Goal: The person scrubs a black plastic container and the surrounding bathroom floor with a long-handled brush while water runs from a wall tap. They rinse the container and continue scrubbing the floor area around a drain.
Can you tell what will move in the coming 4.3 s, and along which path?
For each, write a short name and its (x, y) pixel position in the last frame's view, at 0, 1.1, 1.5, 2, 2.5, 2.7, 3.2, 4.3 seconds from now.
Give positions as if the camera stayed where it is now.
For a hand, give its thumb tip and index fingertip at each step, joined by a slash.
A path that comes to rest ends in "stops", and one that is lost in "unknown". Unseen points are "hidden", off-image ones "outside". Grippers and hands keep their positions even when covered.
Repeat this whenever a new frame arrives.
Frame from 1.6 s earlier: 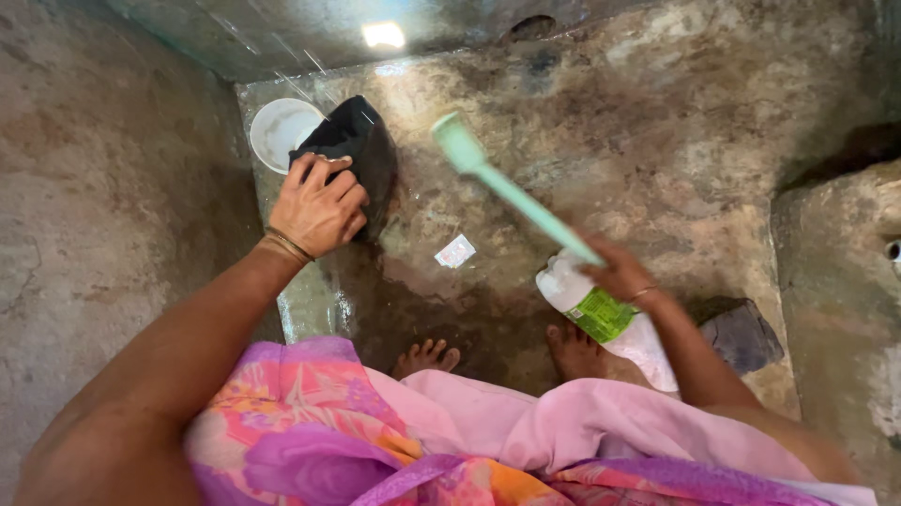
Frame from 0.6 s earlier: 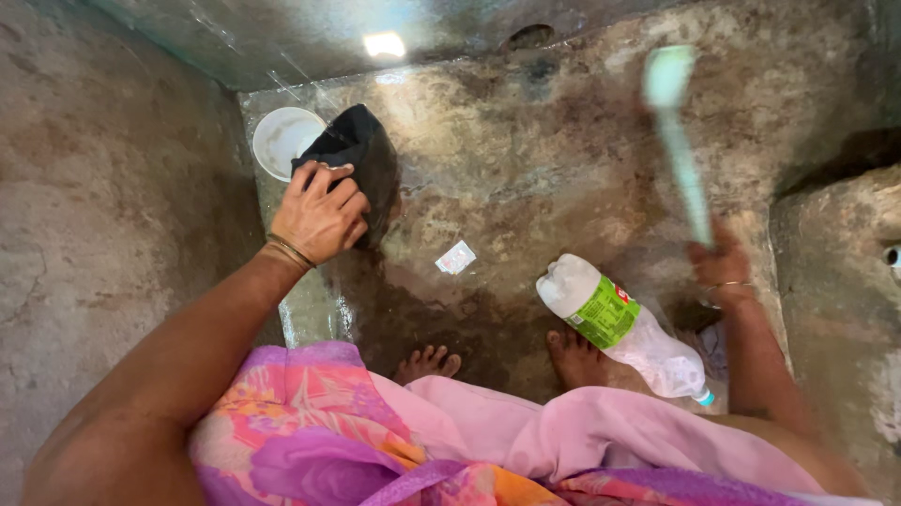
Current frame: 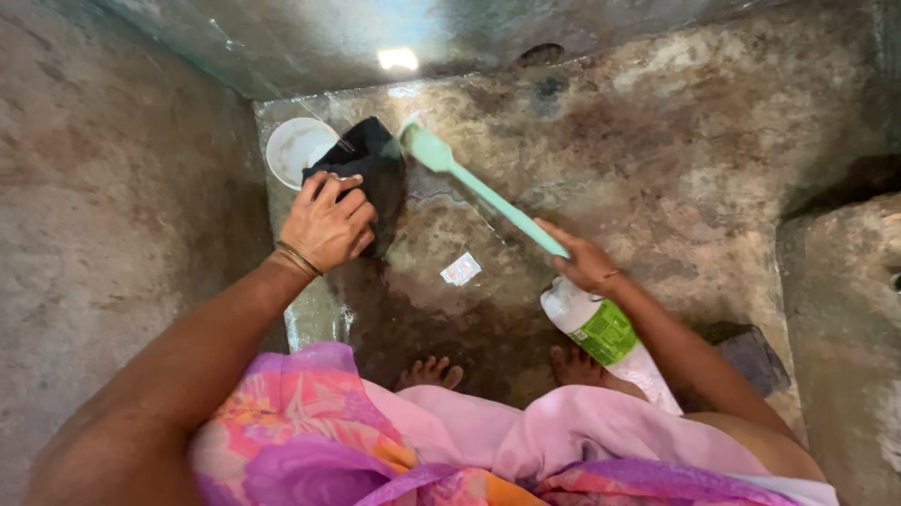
mint green long-handled brush: (481, 190) (711, 123) (500, 166) (713, 129) (551, 196) (727, 163) (519, 227) (740, 180)
black plastic container: (363, 176) (361, 173) (364, 169) (362, 170) (363, 169) (364, 171) (368, 170) (355, 193)
left hand: (369, 229)/(364, 217) (375, 227)/(368, 211) (375, 227)/(370, 211) (373, 226)/(368, 210) (373, 225)/(367, 211) (375, 225)/(369, 211) (377, 221)/(370, 209) (298, 202)/(288, 196)
right hand: (556, 260)/(547, 219) (685, 219)/(717, 186) (558, 257)/(554, 217) (680, 229)/(717, 189) (620, 279)/(613, 244) (714, 259)/(743, 223) (590, 308)/(591, 267) (726, 275)/(764, 244)

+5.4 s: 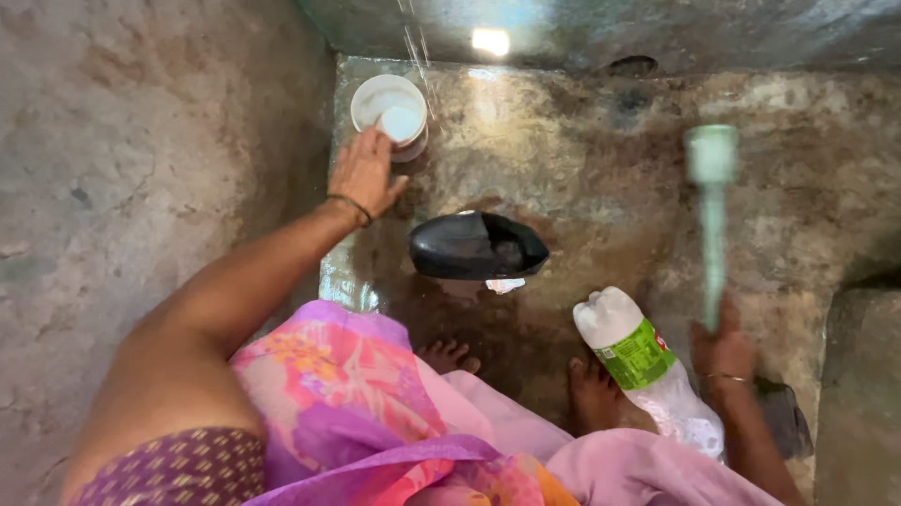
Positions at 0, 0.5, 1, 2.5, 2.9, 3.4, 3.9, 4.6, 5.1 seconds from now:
mint green long-handled brush: (712, 225) (738, 226) (641, 239) outside (839, 135) (891, 154) (854, 217) outside outside
black plastic container: (479, 247) (479, 247) (479, 247) (723, 73) (764, 94) (704, 76) (796, 95) (742, 214) (738, 213)
small white plastic tub: (390, 115) (440, 142) (489, 123) stops
left hand: (403, 180)/(386, 142) (422, 175)/(429, 172) (413, 205)/(434, 151) (850, 76)/(840, 43) (867, 57)/(800, 21) (847, 82)/(816, 49) (866, 99)/(850, 48) (767, 213)/(724, 192) (876, 162)/(820, 168)
right hand: (694, 327)/(727, 292) (727, 326)/(753, 305) (649, 340)/(671, 312) (847, 240)/(875, 236) (776, 204)/(803, 196) (815, 246)/(845, 232) (758, 266)/(771, 268) (885, 172)/(867, 176) (875, 165)/(848, 166)

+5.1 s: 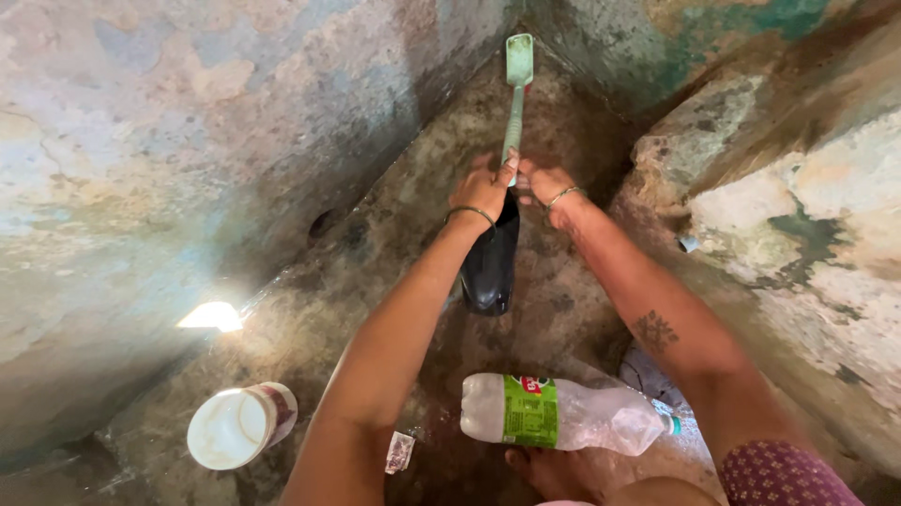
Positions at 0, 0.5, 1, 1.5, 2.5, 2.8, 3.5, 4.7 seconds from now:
mint green long-handled brush: (517, 110) (514, 107) (429, 171) (488, 91) (489, 79) (396, 156) (485, 106) (484, 109)
black plastic container: (490, 257) (484, 239) (591, 185) (603, 164) (591, 151) (593, 151) (594, 152) (590, 163)
left hand: (515, 162)/(499, 180) (484, 159)/(467, 160) (392, 229)/(377, 230) (470, 147)/(462, 144) (461, 132)/(461, 120) (345, 216)/(359, 181) (437, 164)/(441, 154) (451, 168)/(438, 178)
right hand: (520, 157)/(511, 167) (458, 312)/(450, 266) (570, 215)/(573, 188) (569, 197)/(589, 119) (563, 172)/(578, 110) (565, 169)/(582, 111) (572, 164)/(585, 110) (576, 196)/(574, 138)

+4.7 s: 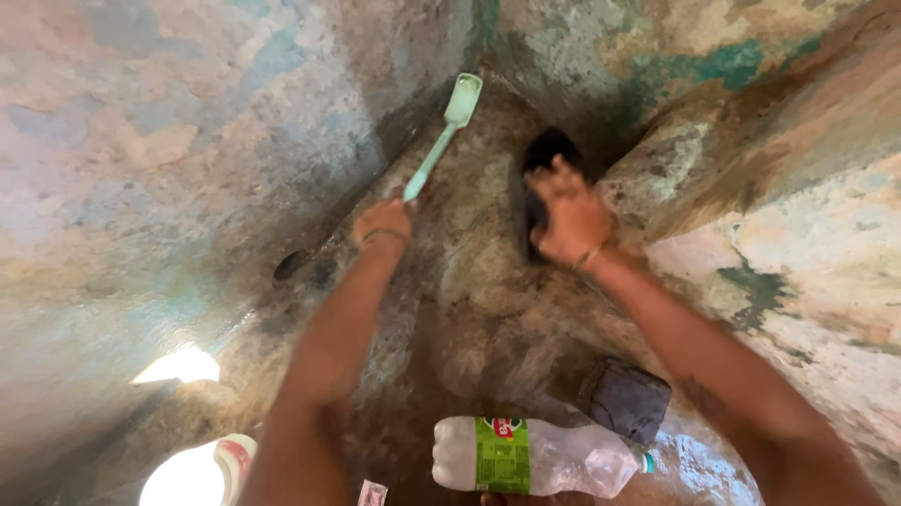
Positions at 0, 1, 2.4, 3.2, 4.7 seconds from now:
mint green long-handled brush: (442, 141) (476, 147) (526, 188) (482, 213) (467, 137)
black plastic container: (549, 194) (535, 247) (550, 257) (500, 312) (544, 277)
left hand: (412, 202)/(401, 211) (430, 197)/(414, 197) (467, 221)/(453, 218) (419, 228)/(398, 225) (447, 200)/(435, 205)
right hand: (537, 229)/(530, 172) (529, 300)/(512, 238) (535, 290)/(531, 235) (489, 389)/(470, 325) (531, 313)/(528, 261)

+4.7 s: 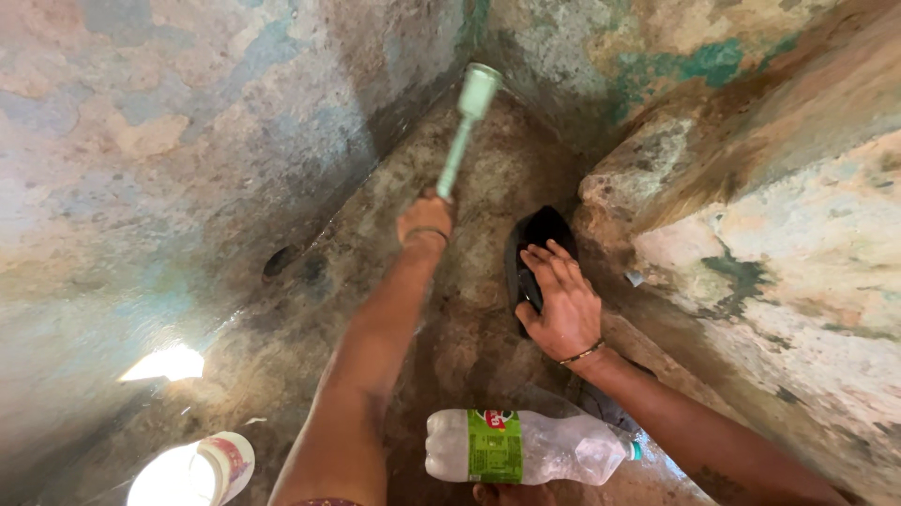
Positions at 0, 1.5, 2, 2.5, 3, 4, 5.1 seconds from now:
mint green long-handled brush: (463, 135) (420, 193) (431, 244) (482, 214) (496, 170) (494, 182) (500, 193)
black plastic container: (542, 267) (534, 253) (537, 256) (540, 248) stops
left hand: (443, 197)/(431, 202) (403, 265)/(386, 263) (399, 316)/(383, 309) (440, 281)/(423, 278) (459, 232)/(445, 225) (435, 231)/(420, 233) (452, 247)/(435, 242)
right hand: (529, 303)/(526, 252) (515, 266)/(514, 231) (517, 265)/(518, 233) (526, 264)/(527, 230) (533, 269)/(534, 231) stops

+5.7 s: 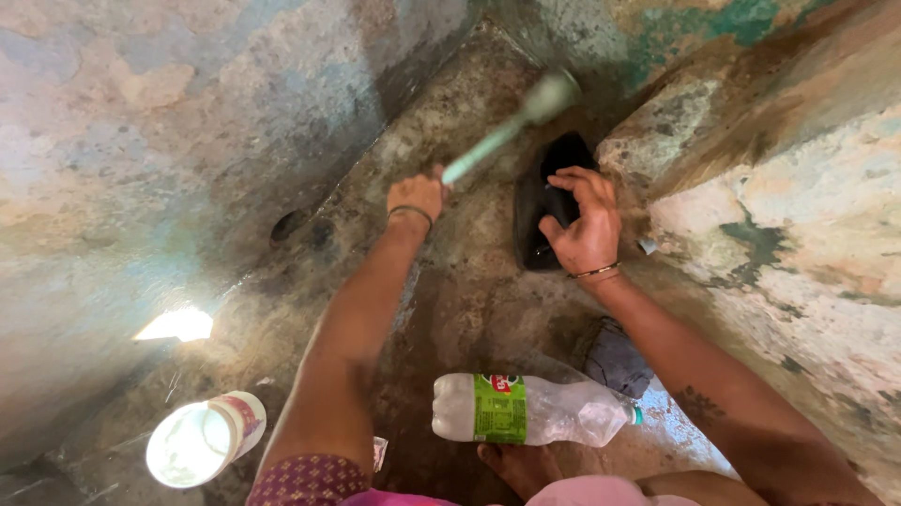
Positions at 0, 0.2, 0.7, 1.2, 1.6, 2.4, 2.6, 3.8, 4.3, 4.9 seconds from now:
mint green long-handled brush: (504, 134) (471, 96) (480, 125) (447, 182) (351, 250) (417, 335) (380, 336) (459, 298) (421, 294) (405, 304)
black plastic container: (559, 200) (562, 198) (565, 200) (562, 199) (546, 199) (517, 261) (531, 281) stops
left hand: (448, 183)/(431, 172) (446, 170)/(430, 165) (444, 193)/(433, 186) (422, 256)/(407, 252) (355, 325)/(347, 327) (394, 407)/(382, 401) (365, 411)/(355, 407) (438, 375)/(418, 370) (413, 377)/(392, 368) (413, 389)/(392, 384)
right hand: (553, 218)/(556, 183) (553, 217)/(556, 182) (551, 215)/(558, 181) (544, 203)/(550, 174) (523, 193)/(528, 165) (502, 273)/(494, 217) (517, 295)/(516, 245) (526, 300)/(525, 255) (527, 302)/(540, 248) (520, 300)/(528, 252)

